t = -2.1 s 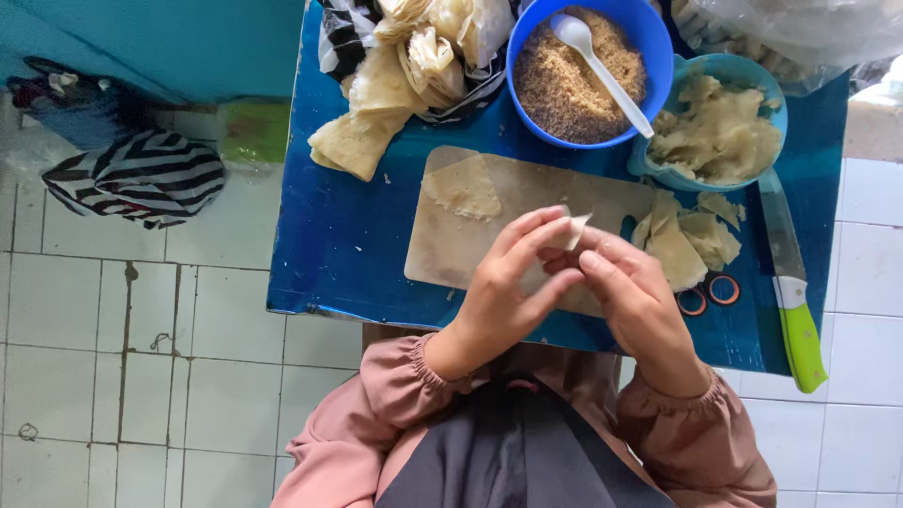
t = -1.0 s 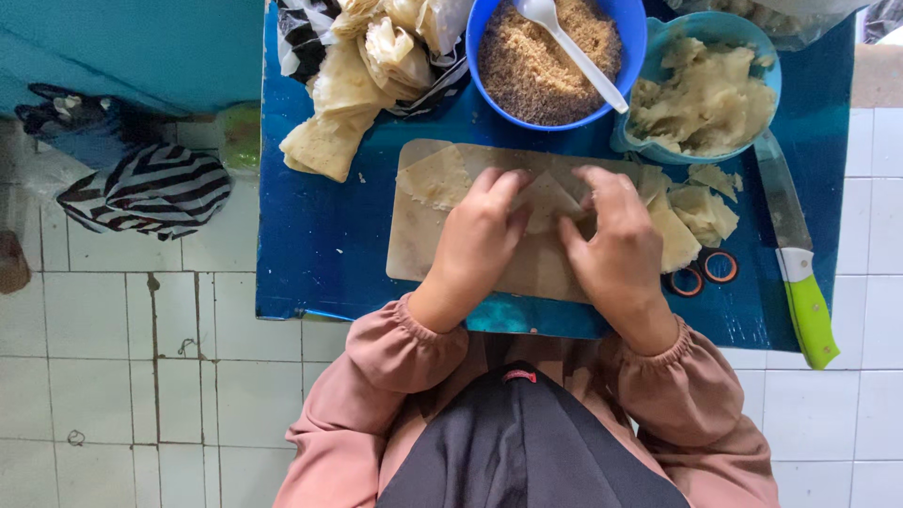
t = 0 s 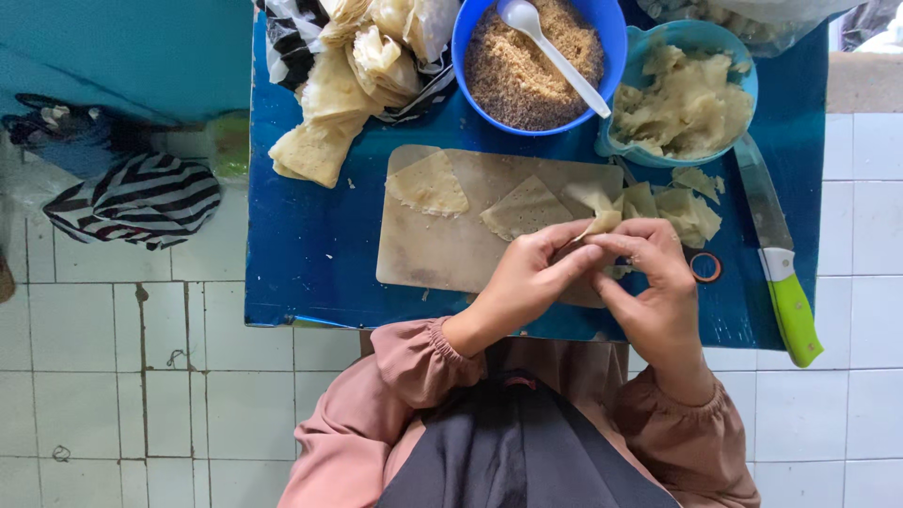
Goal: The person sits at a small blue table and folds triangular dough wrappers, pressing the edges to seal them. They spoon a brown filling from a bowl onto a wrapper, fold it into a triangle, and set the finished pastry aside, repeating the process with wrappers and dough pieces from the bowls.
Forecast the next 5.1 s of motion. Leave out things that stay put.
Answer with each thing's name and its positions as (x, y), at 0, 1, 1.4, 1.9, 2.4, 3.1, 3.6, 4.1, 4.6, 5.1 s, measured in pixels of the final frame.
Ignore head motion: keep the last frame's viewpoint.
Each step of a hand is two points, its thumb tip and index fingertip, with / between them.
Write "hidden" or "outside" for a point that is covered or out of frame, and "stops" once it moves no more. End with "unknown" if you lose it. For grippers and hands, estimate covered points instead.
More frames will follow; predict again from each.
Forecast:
torn dough wrapper piece: (600, 214) (561, 234) (551, 255) (552, 256) (533, 253) (462, 289) (413, 275) (487, 266) (503, 255) (502, 239)
ragged dough wrapper scrap: hidden hidden hidden hidden (652, 243) (642, 225) stops
left hand: (597, 252)/(608, 229) (540, 269)/(555, 256) (538, 283)/(540, 252) (533, 253)/(525, 233) (512, 270)/(511, 259) (441, 282)/(445, 276) (381, 282)/(382, 273) (458, 258)/(453, 242) (474, 235)/(469, 233) (481, 225)/(465, 217)
right hand: (600, 270)/(601, 242) (637, 247)/(634, 233) (575, 278)/(568, 252) (573, 252)/(565, 249) (682, 235)/(676, 242) (470, 291)/(467, 245) (427, 273)/(423, 227) (508, 267)/(517, 242) (569, 239)/(568, 224) (594, 180)/(601, 159)

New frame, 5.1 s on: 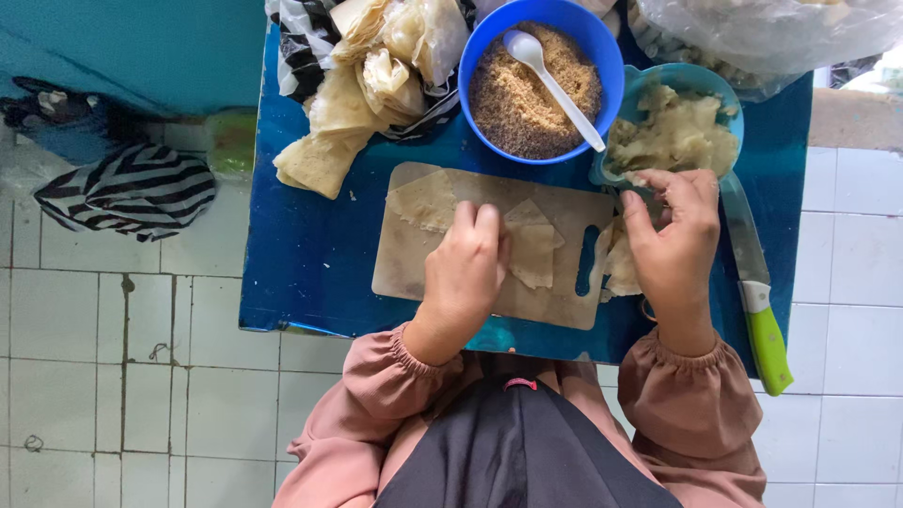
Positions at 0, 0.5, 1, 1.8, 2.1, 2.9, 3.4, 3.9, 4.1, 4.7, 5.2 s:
white plastic spoon: (556, 89) (556, 89) (556, 89) (554, 89) (545, 90) (615, 16) (693, 46) (619, 243) (600, 255) (600, 39) (586, 50)
triangular dough wrapper: (529, 222) (529, 222) (529, 222) (529, 222) (529, 222) (529, 222) (529, 222) (529, 222) (529, 222) (545, 209) (544, 209)
left hand: (507, 234)/(492, 225) (494, 237)/(468, 231) (486, 232)/(466, 225) (496, 230)/(478, 231) (489, 233)/(471, 230) (494, 217)/(485, 214) (495, 217)/(486, 213) (506, 224)/(500, 214) (508, 226)/(502, 214) (510, 234)/(507, 229) (505, 217)/(499, 211)
right hand: (630, 197)/(639, 176) (537, 253)/(516, 210) (576, 232)/(551, 191) (567, 135)/(574, 103) (551, 168)/(523, 126) outside (753, 4)/(718, 16) (656, 244)/(639, 236) (622, 270)/(613, 257) (639, 55)/outside (557, 205)/(570, 202)

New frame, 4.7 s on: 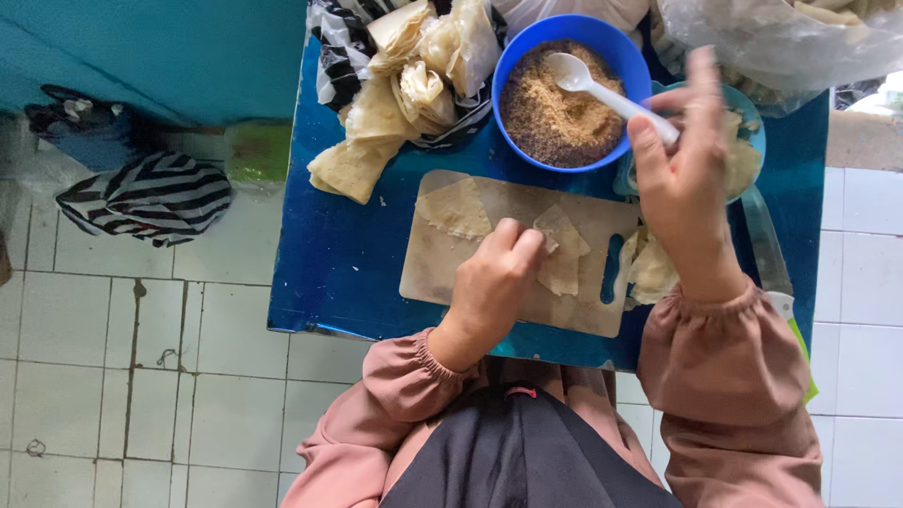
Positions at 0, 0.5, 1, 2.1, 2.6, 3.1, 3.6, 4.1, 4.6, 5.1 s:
left hand: (537, 254)/(535, 249) (534, 240)/(529, 235) (527, 248)/(535, 232) (527, 264)/(537, 245) (526, 241)/(530, 232) (529, 226)/(524, 220) (533, 241)/(543, 220) (536, 249)/(550, 217) (510, 236)/(531, 181) (470, 229)/(462, 176)
right hand: (644, 124)/(692, 68) (575, 231)/(587, 228) (569, 244)/(566, 229) (568, 250)/(565, 234) (565, 246)/(569, 234) (562, 238)/(564, 225) (569, 220)/(573, 214) (567, 242)/(569, 224) (556, 231)/(555, 203) outside

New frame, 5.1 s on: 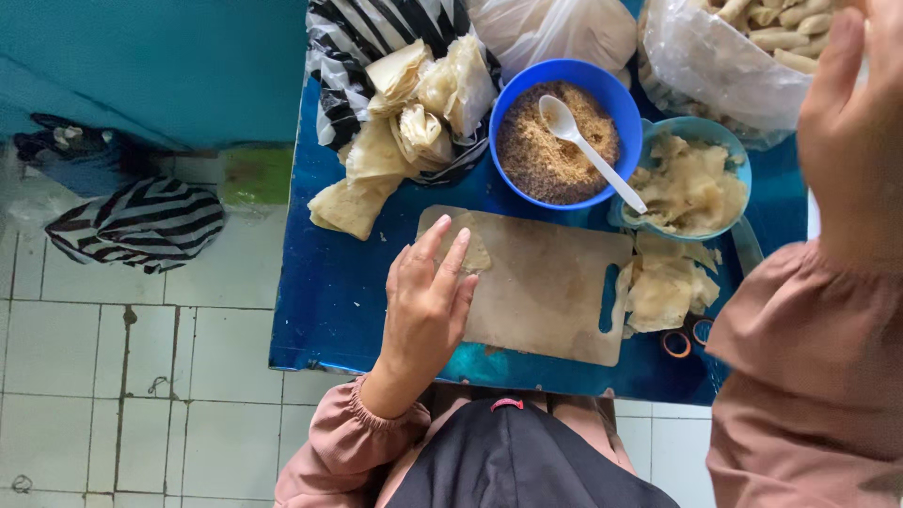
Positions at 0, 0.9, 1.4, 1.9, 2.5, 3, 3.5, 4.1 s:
triangular dough wrapper: hidden (704, 285) (579, 306) (562, 299) (646, 334) (618, 308) (573, 306) (561, 286)
left hand: (470, 282)/(462, 234) (609, 337)/(624, 307) (571, 300)/(593, 294) (566, 306)/(576, 289) (647, 366)/(651, 351) (624, 326)/(620, 313) (563, 303)/(564, 291) (609, 341)/(600, 329)
right hand: (848, 88)/(833, 76) (735, 287)/(719, 284) (628, 343)/(624, 324) (664, 336)/(678, 316) (698, 337)/(702, 325) (677, 321)/(650, 304) (602, 319)/(602, 315) (643, 369)/(653, 364)

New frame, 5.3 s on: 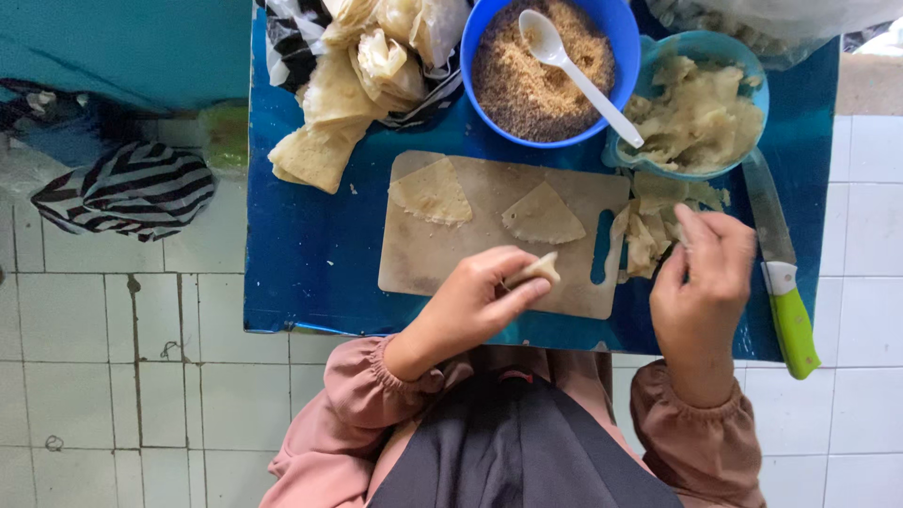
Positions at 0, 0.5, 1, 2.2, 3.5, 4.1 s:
torn dough wrapper piece: (533, 271) (545, 293) (541, 284) (541, 230) stops
left hand: (546, 290)/(544, 277) (550, 308)/(551, 285) (524, 272)/(516, 261) (510, 220)/(488, 203) (510, 215)/(501, 198) (511, 206)/(498, 193)
right hand: (678, 253)/(675, 220) (562, 298)/(565, 268) (561, 286)/(569, 253) (607, 228)/(583, 185) (656, 211)/(664, 130) (641, 59)/(651, 55)

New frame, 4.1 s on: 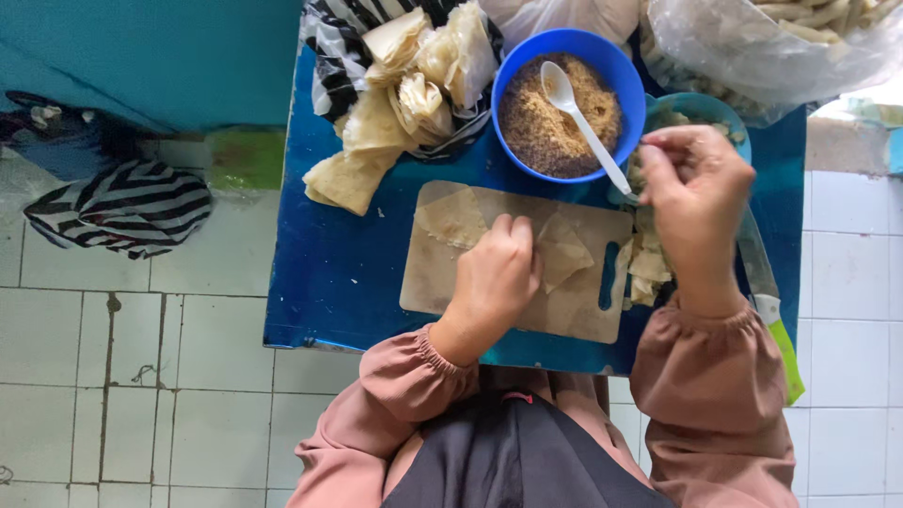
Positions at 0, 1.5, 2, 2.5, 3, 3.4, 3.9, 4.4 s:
white plastic spoon: (584, 127) (643, 260) (600, 294) (599, 136) (572, 112) stops
left hand: (535, 249)/(524, 237) (538, 249)/(528, 248) (547, 254)/(541, 249) (546, 257)/(545, 253) (530, 255)/(541, 239) (535, 256)/(540, 239) (537, 274)/(543, 257) (538, 261)/(545, 250)
right hand: (649, 139)/(656, 136) (710, 279)/(698, 275) (638, 336)/(634, 332) (647, 178)/(653, 164) (579, 252)/(589, 245) (576, 244)/(587, 229) (573, 279)/(567, 255) (579, 262)/(574, 250)

